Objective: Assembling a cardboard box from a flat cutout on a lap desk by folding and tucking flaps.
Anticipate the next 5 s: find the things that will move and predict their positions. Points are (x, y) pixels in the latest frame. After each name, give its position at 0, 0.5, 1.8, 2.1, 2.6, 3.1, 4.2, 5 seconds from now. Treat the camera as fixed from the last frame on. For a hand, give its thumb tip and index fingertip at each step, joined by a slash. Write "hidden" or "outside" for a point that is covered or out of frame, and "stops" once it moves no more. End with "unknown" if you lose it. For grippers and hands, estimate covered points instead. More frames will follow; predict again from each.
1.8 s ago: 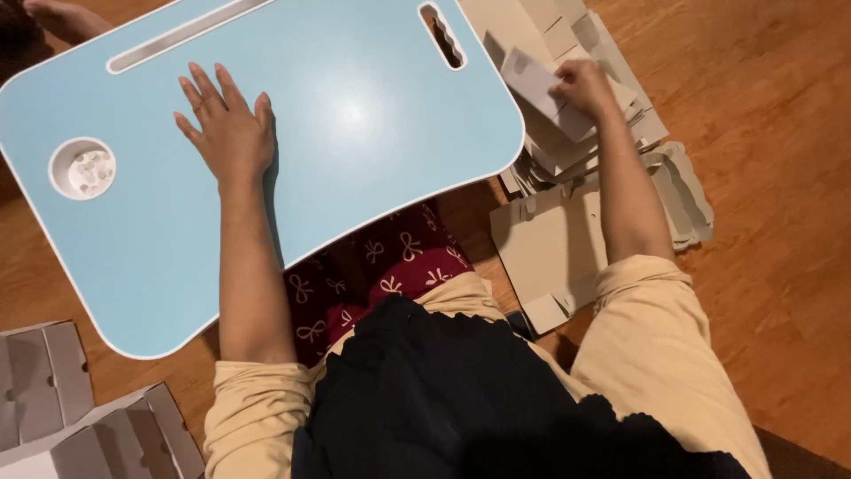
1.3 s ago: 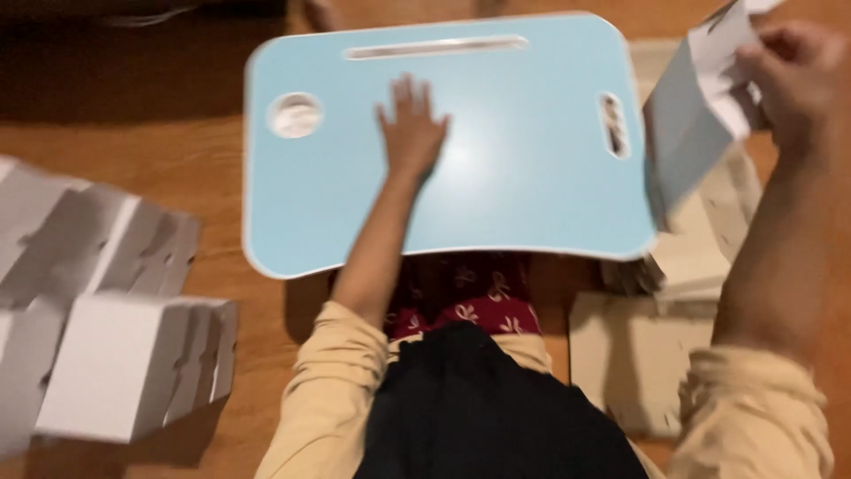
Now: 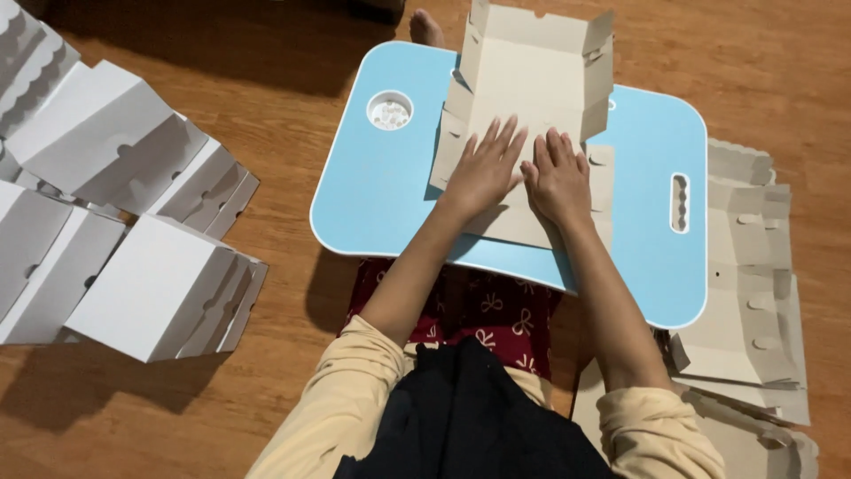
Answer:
white and tan cardboard box cutout: (528, 126) (530, 132) (533, 175) (538, 175) (541, 174) (534, 171) (529, 189) (541, 189)
left hand: (519, 178)/(526, 130) (511, 192)/(499, 152) (441, 293)/(463, 238) (450, 267)/(459, 251) (467, 222)/(486, 196) (494, 288)/(507, 261) (426, 261)/(446, 250) (458, 163)/(461, 166)
right hand: (524, 162)/(538, 138) (554, 161)/(559, 145) (546, 318)/(544, 257) (566, 321)/(548, 285) (587, 260)/(583, 249) (477, 273)/(494, 225) (592, 304)/(572, 280) (629, 212)/(625, 211)

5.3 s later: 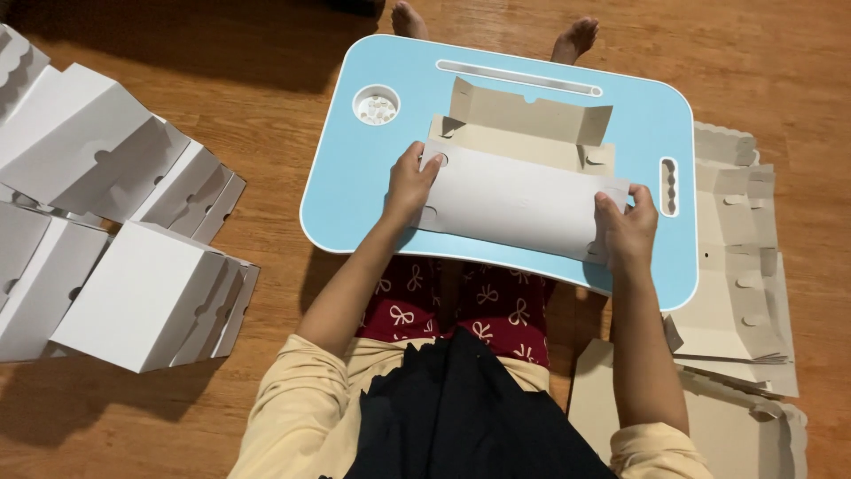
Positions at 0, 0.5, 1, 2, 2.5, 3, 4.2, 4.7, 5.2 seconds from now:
left hand: (434, 160)/(433, 157) (515, 216)/(525, 188) (518, 220)/(516, 187) (486, 152)/(477, 113) (469, 127)/(490, 100) (468, 133)/(473, 130) (517, 170)/(528, 150) (502, 158)/(505, 124) (475, 146)/(471, 113)
right hand: (601, 196)/(615, 187) (586, 197)/(619, 175) (510, 178)/(520, 149) (530, 124)/(528, 129) (530, 124)/(526, 132) (603, 140)/(596, 138) (531, 166)/(531, 145) (532, 155)/(537, 127) (560, 152)/(582, 128)

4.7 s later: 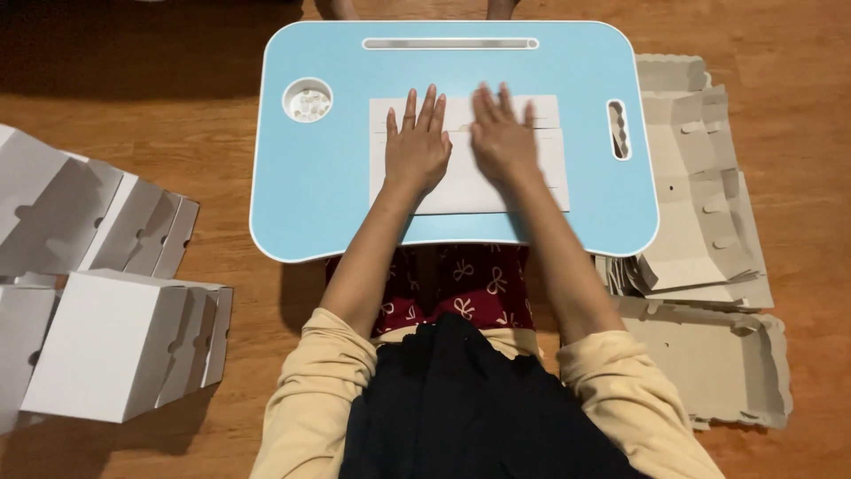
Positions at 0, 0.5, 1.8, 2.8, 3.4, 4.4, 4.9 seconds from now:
white and tan cardboard box cutout: (467, 153) (462, 155) (468, 153) (466, 152) (463, 150) (473, 135) (463, 131)
left hand: (445, 133)/(441, 96) (415, 125)/(405, 91) (443, 127)/(437, 94) (450, 137)/(451, 103) (427, 137)/(419, 103) (377, 157)/(365, 147) (367, 192)/(366, 196)
right hand: (474, 124)/(475, 92) (502, 116)/(521, 85) (466, 123)/(479, 91) (469, 127)/(482, 95) (494, 130)/(510, 96) (569, 148)/(606, 108) (568, 190)/(573, 192)

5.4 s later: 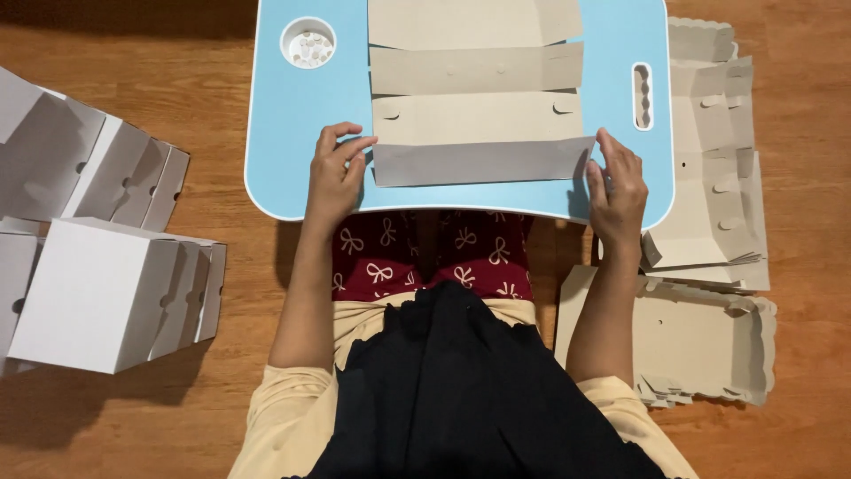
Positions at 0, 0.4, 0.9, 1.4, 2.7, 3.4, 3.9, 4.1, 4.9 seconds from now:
white and tan cardboard box cutout: (479, 77) (476, 81) (481, 84) (473, 76) (469, 66) (465, 69) (463, 69) (465, 68) (473, 68)
left hand: (358, 156)/(376, 139) (376, 193)/(388, 184) (394, 199)/(401, 171) (432, 206)/(444, 188) (474, 204)/(512, 177) (472, 203)/(513, 176) (383, 120)/(347, 86) (389, 97)/(363, 65) (416, 73)/(371, 33)
right hand: (594, 162)/(601, 130) (594, 184)/(606, 156) (587, 205)/(579, 191) (521, 206)/(533, 173) (563, 96)/(555, 77) (502, 85)/(507, 57) (485, 92)/(509, 58) stops

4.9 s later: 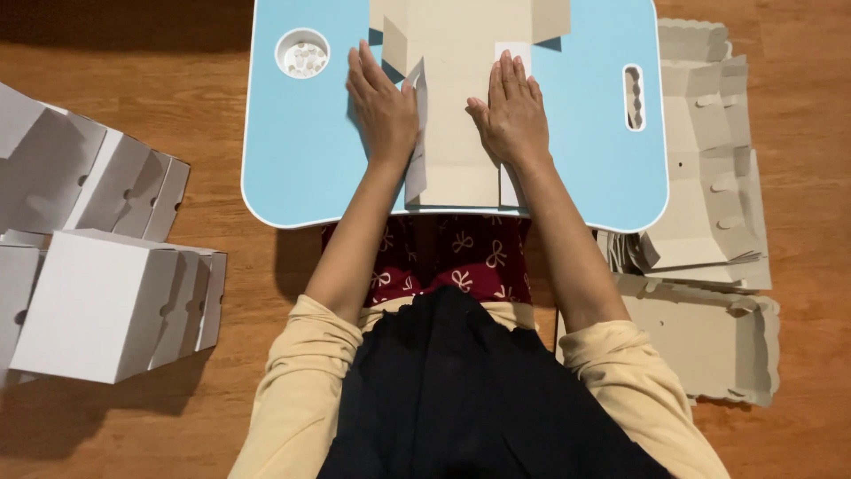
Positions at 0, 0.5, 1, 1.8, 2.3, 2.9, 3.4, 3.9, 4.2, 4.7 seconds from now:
white and tan cardboard box cutout: (461, 73) (467, 73) (471, 73) (467, 63) (468, 70) (463, 97) (462, 92) (455, 91) stops
left hand: (406, 80)/(360, 42) (466, 100)/(436, 59) (463, 103)/(445, 57) (357, 14)/outside (440, 28)/(434, 9) (387, 8)/outside outside outside (343, 0)/outside (408, 243)/(389, 216)
right hand: (474, 98)/(496, 63) (465, 101)/(498, 60) (460, 103)/(502, 60) outside (501, 16)/(503, 13) (533, 12)/(539, 7) outside outside (615, 1)/outside (519, 240)/(544, 210)

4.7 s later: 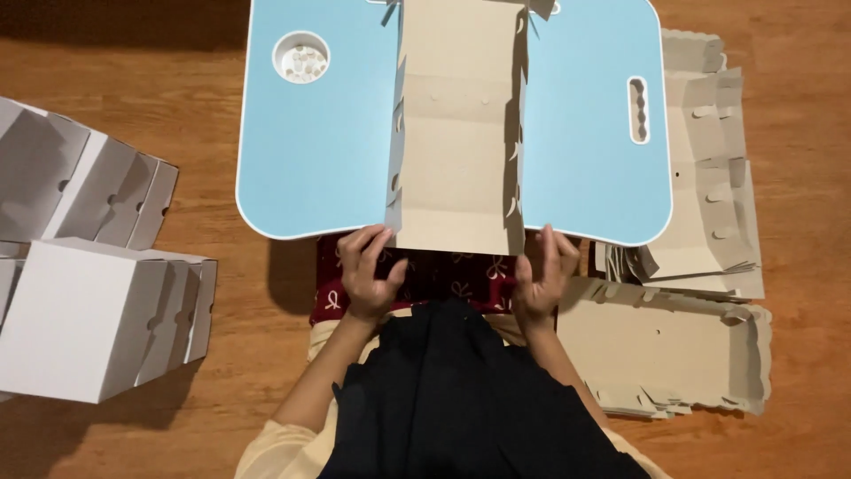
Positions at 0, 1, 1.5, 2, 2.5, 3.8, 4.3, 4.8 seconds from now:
white and tan cardboard box cutout: (459, 101) (472, 103) (465, 104) (463, 97) (458, 91) (464, 84) (458, 80) (456, 79)
left hand: (408, 259)/(389, 230) (403, 216)/(400, 214) (391, 182)/(389, 177) (515, 222)/(508, 194) (522, 201)/(518, 178) (510, 194)/(513, 174) (490, 180)/(496, 161) (494, 184)/(500, 166)
right hand: (519, 256)/(544, 226) (524, 233)/(523, 232) (541, 181)/(545, 185) (535, 179)/(541, 173) (525, 173)/(530, 162) (526, 174)/(550, 145) (510, 165)/(534, 137) (509, 161)/(531, 139)

